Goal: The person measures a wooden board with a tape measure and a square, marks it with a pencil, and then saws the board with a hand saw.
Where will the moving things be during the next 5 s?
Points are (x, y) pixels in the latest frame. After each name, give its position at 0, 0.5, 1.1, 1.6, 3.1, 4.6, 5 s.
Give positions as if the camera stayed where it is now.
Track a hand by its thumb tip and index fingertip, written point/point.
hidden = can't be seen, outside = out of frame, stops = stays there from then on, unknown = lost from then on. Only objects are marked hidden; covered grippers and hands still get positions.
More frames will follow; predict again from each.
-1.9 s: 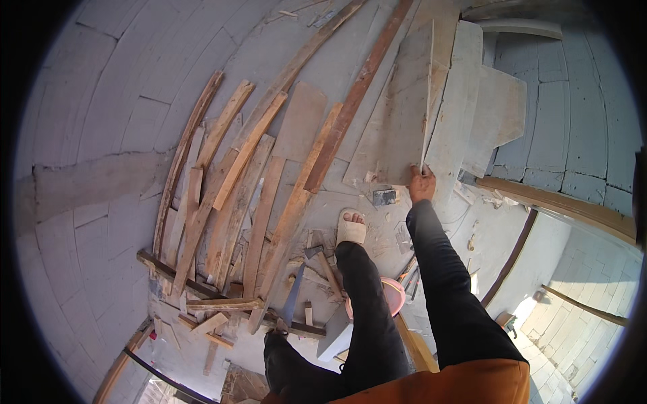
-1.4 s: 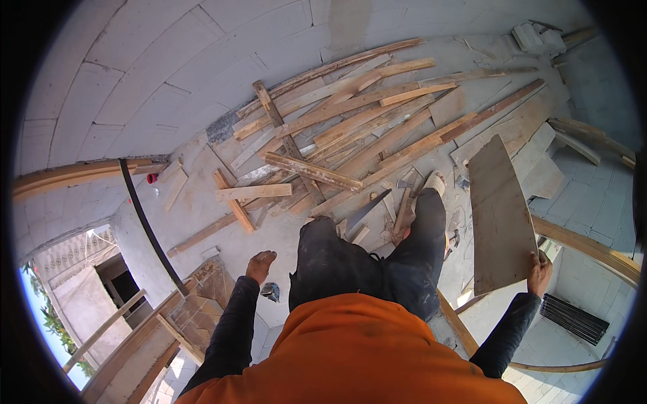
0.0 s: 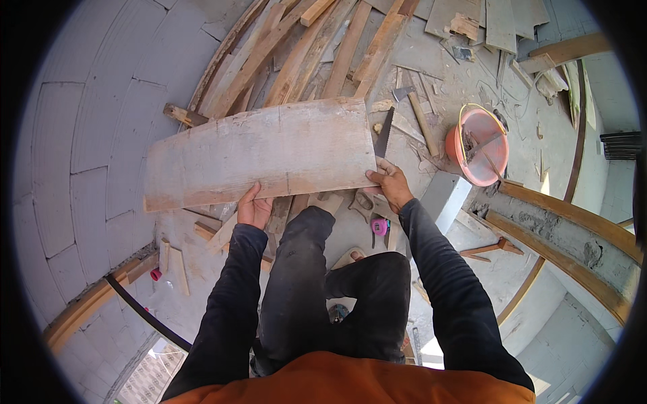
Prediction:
wide pale wooden board: (263, 151) (265, 136) (266, 142) (276, 157) (280, 146) (275, 152) (278, 158)
white-speckled brown wooden batten: hidden hidden hidden hidden (428, 113) (405, 128) (405, 128)
left hand: (257, 183)/(258, 174) (270, 166)/(271, 159) (277, 176)/(281, 169) (283, 195)/(286, 187) (273, 189)/(276, 180) (329, 174)/(324, 135) (336, 179)/(329, 138)
right hand: (366, 173)/(366, 161) (362, 155)/(360, 151) (368, 152)/(365, 153) (371, 153)/(366, 155) (450, 162)/(454, 160) (482, 149)/(488, 145) (479, 143)/(483, 142)

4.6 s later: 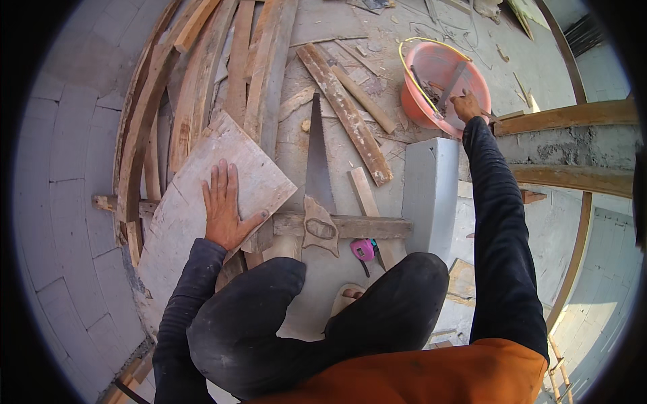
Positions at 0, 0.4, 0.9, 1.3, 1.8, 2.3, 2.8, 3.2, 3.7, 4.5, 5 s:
metal try square: (452, 86) (442, 73) (446, 63) (450, 53) (248, 176) (258, 184) (260, 174) (259, 175) (262, 173) (269, 166) (273, 168)
left hand: (260, 212)/(231, 165) (271, 216)/(238, 165) (283, 221)/(241, 164) (285, 217)/(242, 161) (242, 177)/(243, 161) (266, 180)/(235, 155) (271, 193)/(246, 155) (269, 190)/(254, 157) (270, 193)/(261, 157) (284, 188)/(252, 145) (289, 227)/(257, 153)
right hand: (451, 96)/(457, 89) (444, 94)/(449, 92) (440, 83)/(443, 80) (460, 67)/(464, 61) (317, 167)/(325, 152) (292, 212)/(297, 211) (290, 199)/(294, 203) (292, 204)/(298, 207) (292, 203)/(298, 201) (297, 198)/(302, 199) (292, 199)/(298, 198)

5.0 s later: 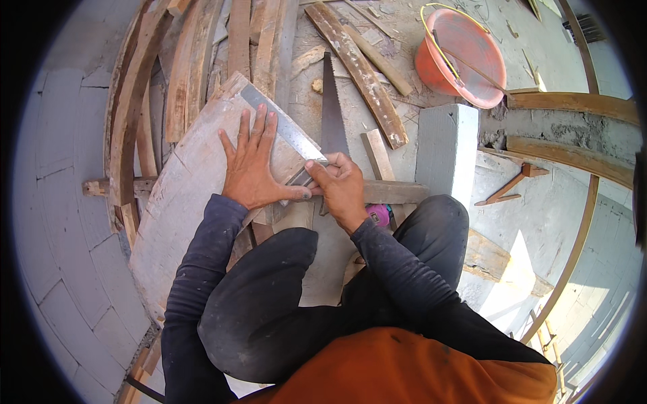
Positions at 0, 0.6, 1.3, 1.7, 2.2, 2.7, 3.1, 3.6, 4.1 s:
green carpenter's pencil: hidden hidden (594, 288) (373, 126) (356, 149) (335, 143) (304, 114) (293, 102) (281, 97)
left hand: (304, 194)/(268, 113) (284, 190)/(260, 117) (296, 190)/(266, 113) (309, 188)/(270, 114) (307, 186)/(272, 114) (312, 188)/(273, 113) stops
right hand: (309, 163)/(314, 162) (421, 164)/(425, 144) (576, 319)/(595, 300) (348, 127)/(354, 119) (339, 153)/(343, 146) (322, 145)/(323, 137) (291, 116)/(292, 110) (279, 106)/(280, 102) (267, 98)/(269, 91)

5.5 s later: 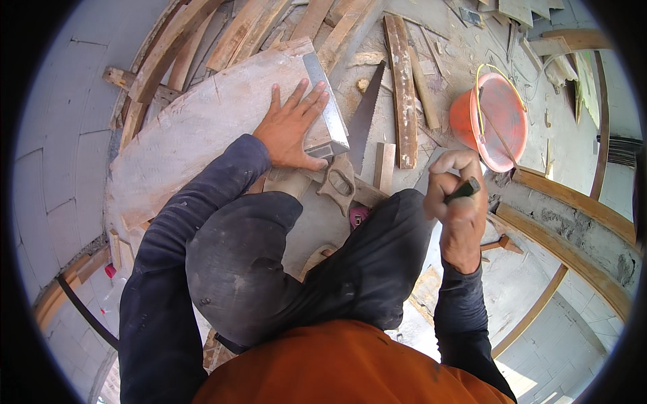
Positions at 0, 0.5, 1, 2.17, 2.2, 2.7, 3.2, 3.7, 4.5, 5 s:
metal try square: (330, 109) (326, 97) (264, 88) (515, 127) (513, 131) (501, 130) stops
hand saw with wooden handle: (357, 136) (357, 136) (357, 136) (357, 136) (357, 136) (357, 138) (416, 177) (354, 84) (337, 95) (336, 96)
left hand: (316, 162)/(324, 95) (316, 163)/(323, 139) (261, 158)/(259, 130) (278, 103)/(290, 54) (258, 109)/(266, 62) (257, 108)/(249, 67) (306, 51)/(288, 33) (308, 63)/(289, 43) (313, 61)/(290, 43) (314, 64)/(291, 44)

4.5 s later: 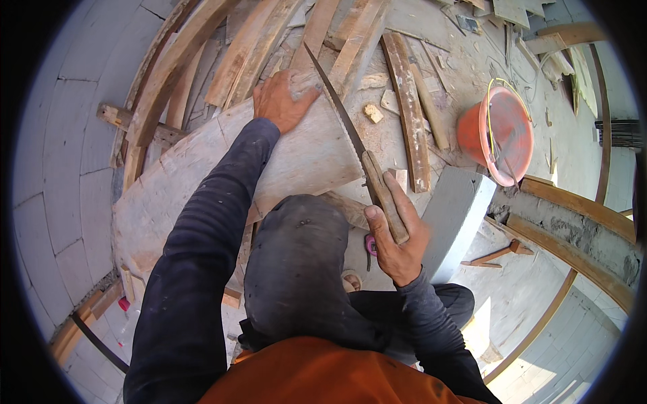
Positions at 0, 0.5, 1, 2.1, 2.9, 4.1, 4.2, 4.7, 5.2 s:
hand saw with wooden handle: (357, 143) (356, 147) (353, 134) (358, 123) (359, 127) (348, 125) (351, 129) (340, 109) (351, 122)
left hand: (319, 92)/(292, 72) (320, 95)/(293, 73) (317, 95)/(291, 74) (306, 92)/(284, 73) (306, 92)/(284, 73) (319, 96)/(292, 74) (316, 96)/(291, 73) (320, 94)/(292, 71) (315, 83)/(286, 65)
right hand: (369, 209)/(388, 175) (371, 214)/(387, 177) (367, 206)/(378, 169) (357, 192)/(366, 154) (356, 181)/(364, 146) (366, 180)/(376, 148) (368, 179)/(377, 151) (363, 169)/(370, 143) (368, 156)/(376, 131)

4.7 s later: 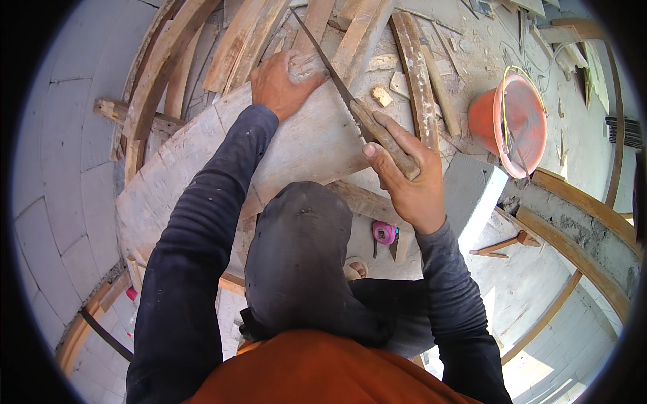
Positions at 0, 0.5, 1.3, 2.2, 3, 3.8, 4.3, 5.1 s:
hand saw with wooden handle: (346, 95) (358, 110) (366, 116) (338, 83) (366, 108) (364, 108) (328, 60) (349, 97)
left hand: (324, 77)/(294, 53) (319, 66)/(287, 46) (322, 65)/(290, 47) (315, 66)/(285, 50) (304, 65)/(281, 49) (319, 68)/(288, 50) stops
right hand: (371, 161)/(379, 131) (377, 149)/(386, 120) (385, 160)/(396, 134) (370, 153)/(378, 118) (385, 181)/(390, 143) (378, 155)/(392, 122) (356, 122)/(367, 97) (379, 159)/(388, 128)

